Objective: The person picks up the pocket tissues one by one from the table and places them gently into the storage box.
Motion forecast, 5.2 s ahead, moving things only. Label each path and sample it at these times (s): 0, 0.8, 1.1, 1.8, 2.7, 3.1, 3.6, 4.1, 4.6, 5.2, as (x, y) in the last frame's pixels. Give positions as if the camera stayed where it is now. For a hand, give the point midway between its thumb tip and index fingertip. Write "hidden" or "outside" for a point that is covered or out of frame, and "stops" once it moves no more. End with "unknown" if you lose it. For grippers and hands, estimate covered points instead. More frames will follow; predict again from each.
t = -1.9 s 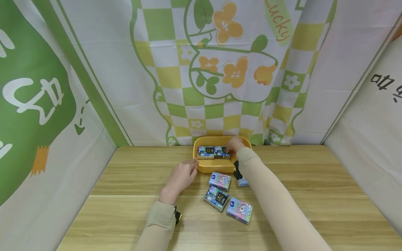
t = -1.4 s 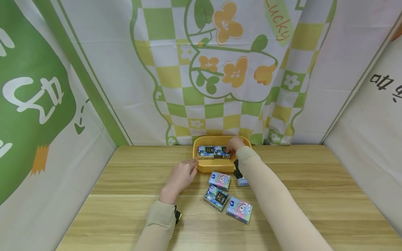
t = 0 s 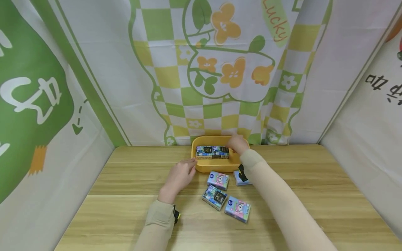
right hand: (222, 144) (221, 148) (219, 150) (216, 158) (214, 172) (214, 178) (215, 185) (215, 191) (214, 194) (214, 195)

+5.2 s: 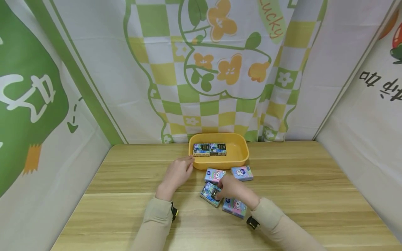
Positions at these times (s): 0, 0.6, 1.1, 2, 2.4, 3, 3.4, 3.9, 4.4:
blue and black pocket tissue pack: (212, 195) (212, 194) (212, 194) (212, 195) (212, 191) (215, 184) (220, 177) (223, 168) (226, 162)
right hand: (211, 192) (212, 194) (211, 193) (210, 192) (210, 188) (213, 179) (217, 174) (220, 162) (223, 157)

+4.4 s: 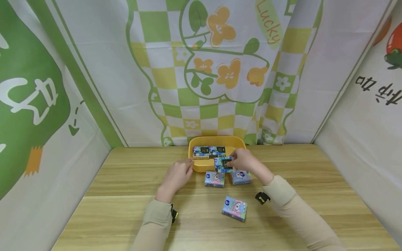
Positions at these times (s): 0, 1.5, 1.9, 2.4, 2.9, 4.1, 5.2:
blue and black pocket tissue pack: (225, 165) (231, 151) stops
right hand: (222, 159) (228, 150) (228, 150) (227, 146) (228, 147) (231, 146) (232, 145)

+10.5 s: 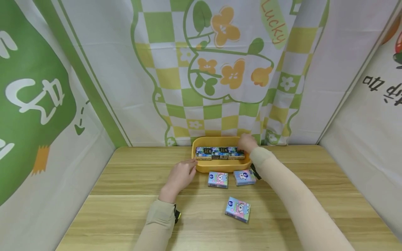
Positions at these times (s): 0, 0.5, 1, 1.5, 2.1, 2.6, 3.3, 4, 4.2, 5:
right hand: (234, 148) (233, 147) (232, 151) (231, 154) (239, 162) (244, 169) (244, 175) stops

